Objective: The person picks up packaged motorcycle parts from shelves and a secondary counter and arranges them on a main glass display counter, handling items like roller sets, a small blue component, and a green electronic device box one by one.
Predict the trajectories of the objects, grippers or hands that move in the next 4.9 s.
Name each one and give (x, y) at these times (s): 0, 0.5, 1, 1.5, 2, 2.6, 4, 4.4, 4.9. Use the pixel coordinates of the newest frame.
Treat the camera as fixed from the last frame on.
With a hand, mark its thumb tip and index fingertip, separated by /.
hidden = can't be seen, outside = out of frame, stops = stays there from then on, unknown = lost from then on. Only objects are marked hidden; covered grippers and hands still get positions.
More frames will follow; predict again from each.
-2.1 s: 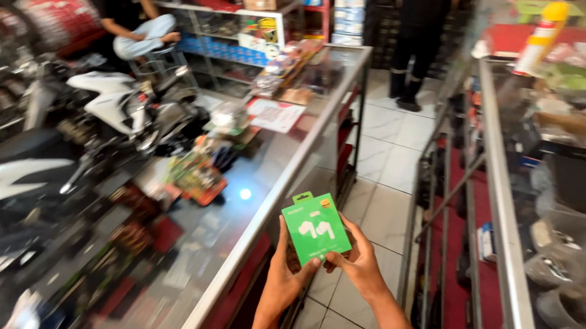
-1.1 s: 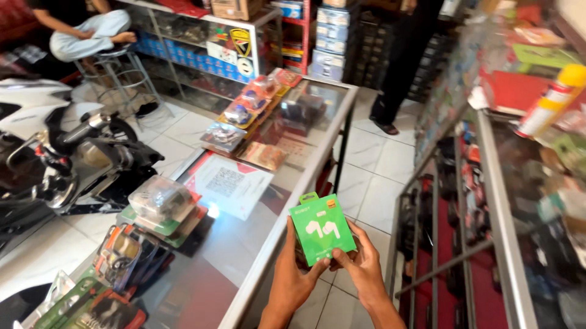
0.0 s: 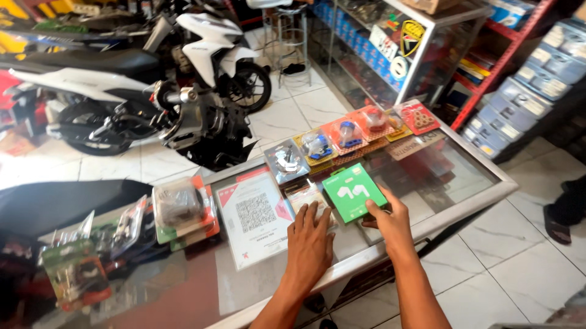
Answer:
green earbuds box: (353, 192) (340, 191) (359, 188) stops
left hand: (331, 236)/(327, 208) (318, 232)/(318, 211) (252, 296)/(244, 270) outside outside unknown
right hand: (367, 201)/(372, 183) (349, 198)/(362, 186) (318, 235)/(328, 227) outside outside unknown

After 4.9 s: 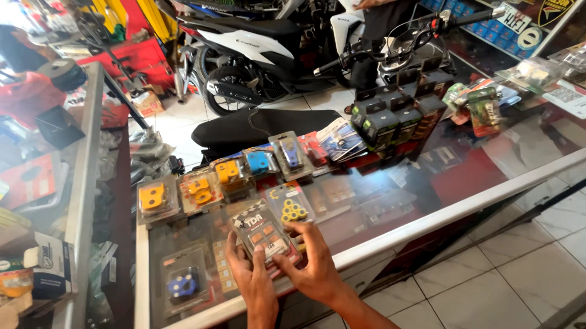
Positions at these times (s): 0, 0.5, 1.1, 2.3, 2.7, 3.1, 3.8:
TDR roller blister pack: (264, 239) (369, 244) (579, 318) outside outside outside outside
left hand: (258, 248)/(234, 231) (353, 249)/(343, 226) (553, 312)/(557, 310) outside outside outside outside
right hand: (275, 257)/(288, 222) (387, 257)/(392, 228) outside outside outside outside outside

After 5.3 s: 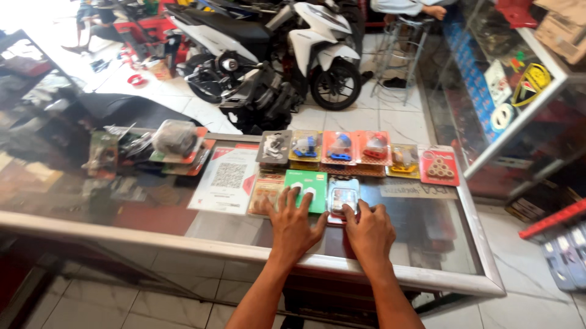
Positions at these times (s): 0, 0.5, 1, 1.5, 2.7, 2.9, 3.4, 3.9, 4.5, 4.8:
left hand: (326, 216)/(309, 194) (277, 236)/(266, 216) (90, 276)/(72, 256) outside outside outside outside outside outside outside
right hand: (344, 208)/(359, 202) (295, 230)/(304, 220) (98, 275)/(93, 255) outside outside outside outside outside outside outside

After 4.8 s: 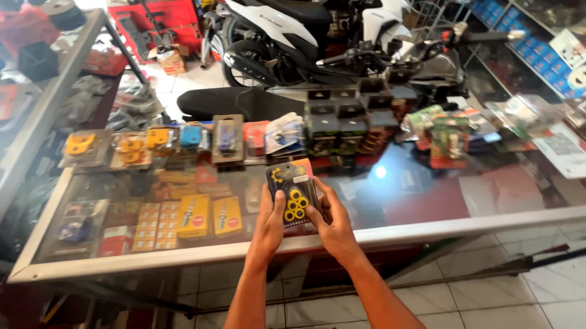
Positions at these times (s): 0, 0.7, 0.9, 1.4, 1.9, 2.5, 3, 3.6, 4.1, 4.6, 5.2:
yellow roller set pack: (293, 195) (475, 222) (553, 244) outside outside outside outside outside outside stops
left hand: (279, 191)/(284, 183) (456, 195)/(449, 192) (530, 216)/(522, 215) outside outside outside outside outside outside outside outside
right hand: (304, 208)/(311, 179) (462, 243)/(472, 214) (533, 265)/(552, 239) outside outside outside outside outside outside outside outside

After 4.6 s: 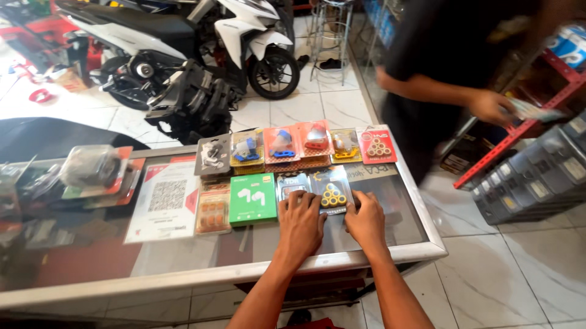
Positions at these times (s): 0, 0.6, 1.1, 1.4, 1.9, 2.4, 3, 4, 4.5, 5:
yellow roller set pack: (331, 190) (333, 194) (332, 199) (327, 211) (277, 236) hidden hidden hidden hidden hidden
left hand: (326, 216)/(320, 198) (326, 216)/(321, 198) (325, 219)/(321, 201) (320, 230)/(317, 209) (142, 297)/(134, 282) outside outside outside outside outside
right hand: (348, 204)/(350, 192) (347, 205)/(350, 192) (343, 207)/(352, 191) (344, 210)/(353, 195) (183, 262)/(177, 252) outside outside outside outside outside

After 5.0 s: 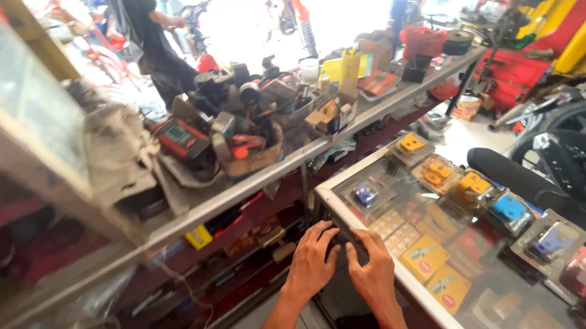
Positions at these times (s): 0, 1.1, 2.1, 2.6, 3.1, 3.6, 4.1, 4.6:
blue component blister pack: (366, 195) (378, 175) (384, 176) (387, 176) (385, 179) hidden hidden hidden
left hand: (336, 248)/(334, 229) (370, 188)/(372, 171) (377, 190)/(376, 172) (380, 192)/(377, 170) (420, 243)/(429, 222) outside outside unknown
right hand: (349, 247)/(352, 229) (370, 195)/(388, 179) (377, 195)/(395, 180) (379, 200)/(397, 184) (417, 254)/(442, 238) outside outside unknown

